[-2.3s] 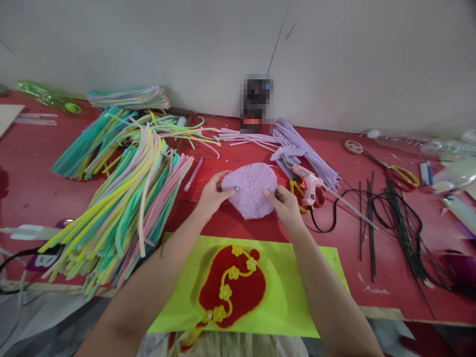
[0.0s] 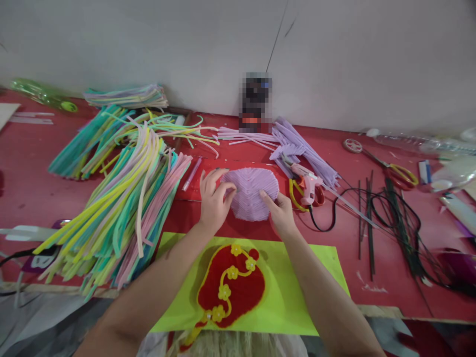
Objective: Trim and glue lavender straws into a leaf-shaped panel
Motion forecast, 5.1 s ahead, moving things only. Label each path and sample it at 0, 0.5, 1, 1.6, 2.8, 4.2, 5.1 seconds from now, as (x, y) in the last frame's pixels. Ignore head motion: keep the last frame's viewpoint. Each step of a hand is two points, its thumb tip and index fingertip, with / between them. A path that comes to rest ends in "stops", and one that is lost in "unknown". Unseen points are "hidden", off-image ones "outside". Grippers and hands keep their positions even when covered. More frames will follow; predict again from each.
lavender leaf-shaped pipe-cleaner panel: (252, 192) (252, 193) (253, 191) (258, 187) (249, 195) (250, 206) (253, 194)
left hand: (234, 189)/(235, 190) (241, 193)/(239, 194) (215, 174)/(215, 178) (228, 182)/(226, 185) (239, 186)/(235, 180) (241, 190)/(239, 180) (237, 187)/(233, 174)
right hand: (260, 193)/(258, 199) (259, 194)/(256, 197) (267, 189)/(262, 190) (273, 186)/(269, 186) (262, 192)/(257, 194) (260, 192)/(256, 197) (271, 186)/(267, 190)

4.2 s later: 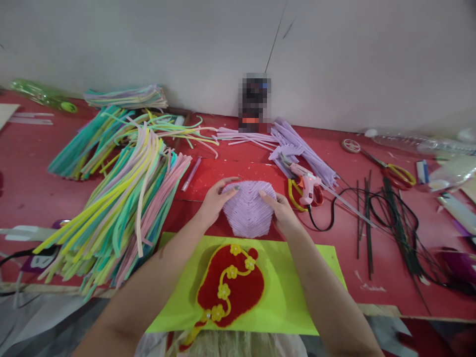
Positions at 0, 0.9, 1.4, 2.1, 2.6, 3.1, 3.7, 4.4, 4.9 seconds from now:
lavender leaf-shaped pipe-cleaner panel: (249, 206) (253, 193) (252, 192) (251, 193) (247, 196) (246, 194) (250, 198) (261, 187) (262, 182)
left hand: (240, 190)/(239, 180) (237, 187)/(232, 175) (240, 189)/(234, 181) (240, 189)/(235, 181) (239, 188)/(233, 179) (238, 187)/(233, 180) (247, 198)/(241, 184) (246, 198)/(241, 186) (238, 185)/(239, 182)
right hand: (259, 192)/(256, 197) (270, 186)/(267, 190) (270, 186)/(267, 187) (269, 187)/(266, 188) (259, 192)/(256, 190) (250, 200)/(248, 196) (255, 196)/(254, 193) (268, 188)/(265, 185) (276, 184)/(276, 175)

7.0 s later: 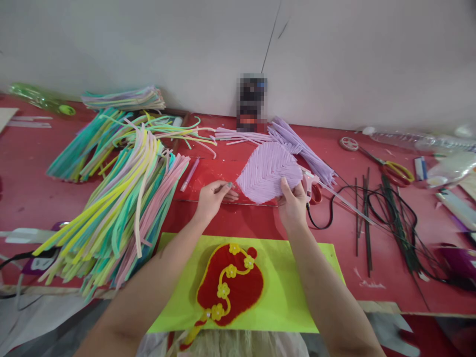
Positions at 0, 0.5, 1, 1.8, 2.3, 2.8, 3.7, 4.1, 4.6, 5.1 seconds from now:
lavender leaf-shaped pipe-cleaner panel: (269, 173) (267, 179) (250, 197) (237, 182) (236, 182) (234, 181) (235, 143) (256, 150) (251, 154) (247, 172)
pink hot glue gun: (308, 179) (308, 179) (308, 179) (305, 179) (340, 174) (331, 177) (339, 178) stops
large yellow-handled scissors: (289, 183) (289, 183) (289, 183) (289, 183) (289, 183) (289, 183) (333, 178) (295, 165) (302, 173) (316, 176)
left hand: (233, 182)/(232, 188) (209, 172)/(203, 160) (247, 201)/(248, 194) (235, 185)/(234, 180) (234, 186)/(235, 181) (233, 185)/(233, 180) (232, 148)/(230, 142) (251, 155)/(252, 151) (244, 160)/(245, 152) (234, 173)/(238, 164)
right hand: (283, 179)/(286, 169) (284, 180)/(285, 172) (264, 189)/(265, 182) (301, 189)/(307, 196) (335, 188)/(335, 192) (325, 183)/(327, 185) (288, 175)/(285, 179) (267, 171)/(275, 181) (271, 173)/(274, 181) (278, 174)/(278, 178)

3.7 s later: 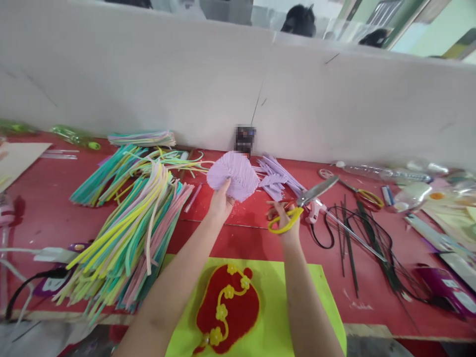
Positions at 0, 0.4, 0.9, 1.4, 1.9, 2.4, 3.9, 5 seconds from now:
lavender leaf-shaped pipe-cleaner panel: (234, 176) (250, 181) (246, 184) (243, 199) (244, 209) (241, 212) (240, 185) (234, 184)
large yellow-handled scissors: (299, 205) (274, 198) (278, 203) (287, 205) (285, 203) (278, 202) (266, 205) (264, 204)
left hand: (231, 179)/(229, 175) (246, 185)/(247, 182) (240, 189)/(241, 182) (232, 200)/(236, 193) (239, 202)/(243, 192) (237, 200)/(239, 194) (227, 175)/(225, 169) (223, 174)/(221, 168)
right hand: (275, 202)/(275, 205) (259, 199)/(266, 206) (263, 200)/(266, 206) (268, 200)/(269, 204) (268, 201)/(268, 203) (262, 204)/(265, 203) (260, 205)/(251, 215) (259, 204)/(252, 218)

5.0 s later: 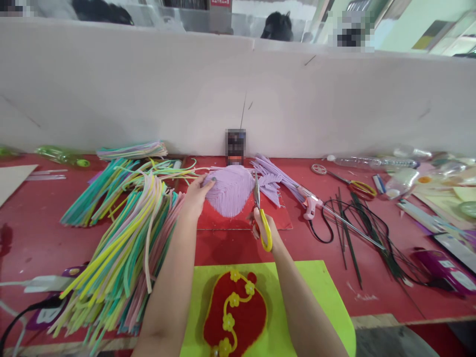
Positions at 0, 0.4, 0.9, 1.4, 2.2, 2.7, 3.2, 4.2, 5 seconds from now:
lavender leaf-shaped pipe-cleaner panel: (229, 189) (224, 189) (222, 190) (222, 193) (224, 217) (229, 214) (253, 194) (241, 186) (238, 186)
large yellow-handled scissors: (260, 207) (257, 209) (257, 209) (271, 217) (267, 240) stops
left hand: (217, 181)/(214, 175) (211, 179)/(208, 173) (210, 180)/(208, 172) (210, 181)/(210, 171) (229, 200)/(232, 191) (226, 188)/(227, 181) (249, 197)/(250, 197) (241, 192)/(241, 186) (238, 191)/(237, 184)
right hand: (255, 208)/(250, 221) (251, 211)/(251, 224) (249, 212)/(255, 226) (272, 221)/(275, 223) (254, 219)/(251, 219) (247, 215)/(248, 219) (266, 203)/(264, 205) (255, 208)/(253, 209) (265, 204)/(263, 204)

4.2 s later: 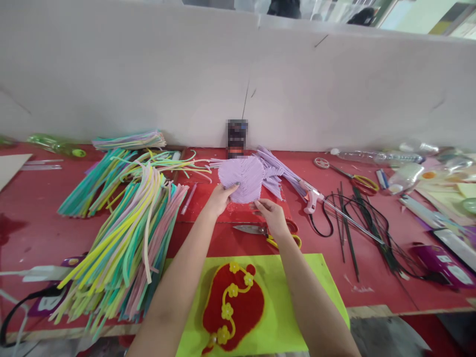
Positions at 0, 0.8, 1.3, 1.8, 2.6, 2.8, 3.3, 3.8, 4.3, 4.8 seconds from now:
lavender leaf-shaped pipe-cleaner panel: (242, 178) (238, 178) (237, 181) (230, 197) (229, 202) (229, 202) (229, 202) stops
pink hot glue gun: (311, 194) (311, 194) (312, 195) (315, 193) (314, 194) (315, 193) (320, 187) (315, 182) (277, 184) (270, 194)
left hand: (242, 184)/(241, 178) (238, 184)/(237, 176) (235, 185)/(234, 179) (229, 198)/(227, 194) (220, 199)/(205, 182) (224, 201)/(220, 187) (227, 206)/(230, 194) (227, 206)/(229, 194) (240, 219)/(242, 207) (240, 216)/(242, 210)
right hand: (255, 201)/(254, 203) (266, 197)/(263, 197) (309, 201)/(316, 205) (313, 201)/(317, 205) (313, 201)/(315, 204) (314, 199)/(313, 201) (318, 197)/(315, 198) (312, 193)/(314, 190) (271, 197)/(286, 191) (265, 204)/(276, 199)

